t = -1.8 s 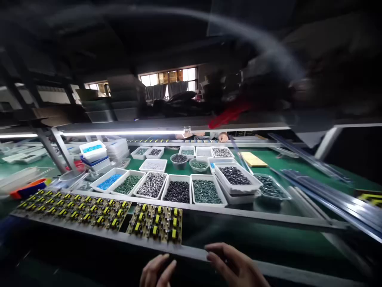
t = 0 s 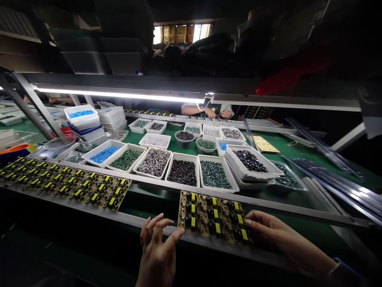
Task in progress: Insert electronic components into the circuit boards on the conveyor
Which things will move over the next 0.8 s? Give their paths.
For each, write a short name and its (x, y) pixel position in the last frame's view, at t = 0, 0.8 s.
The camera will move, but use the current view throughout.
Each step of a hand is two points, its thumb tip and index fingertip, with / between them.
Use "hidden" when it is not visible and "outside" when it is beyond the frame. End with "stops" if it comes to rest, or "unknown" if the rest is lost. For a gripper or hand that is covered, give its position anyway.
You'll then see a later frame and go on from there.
left hand: (167, 238)/(183, 230) (174, 225)/(180, 213)

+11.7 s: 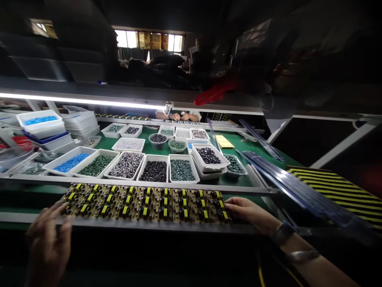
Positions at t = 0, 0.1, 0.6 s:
circuit board panel with yellow components: (200, 206) (205, 206) (211, 207)
left hand: (80, 223)/(81, 206) (111, 230)/(114, 212) (184, 204)/(187, 200)
right hand: (225, 204)/(223, 207) (228, 205)/(228, 207) (234, 205)/(233, 205)

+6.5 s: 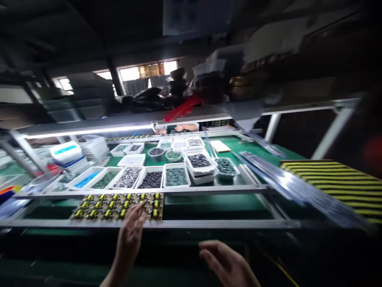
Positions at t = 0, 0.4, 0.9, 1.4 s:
circuit board panel with yellow components: (141, 206) (137, 201) (142, 200) (153, 199)
left hand: (143, 213)/(147, 204) (96, 216)/(97, 208) (118, 207)/(122, 198) (127, 197)/(137, 197)
right hand: (191, 239)/(188, 235) (157, 200)/(162, 205) (163, 199)/(170, 204) (176, 197)/(183, 201)

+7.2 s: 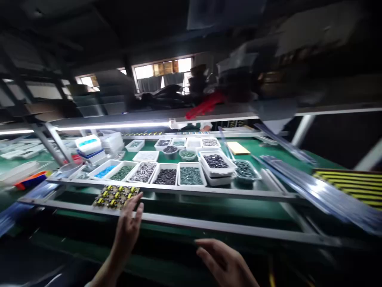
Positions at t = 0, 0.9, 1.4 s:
circuit board panel with yellow components: (116, 197) (114, 192) (131, 189)
left hand: (141, 204)/(143, 195) (95, 194)/(102, 193) (114, 185)/(121, 185)

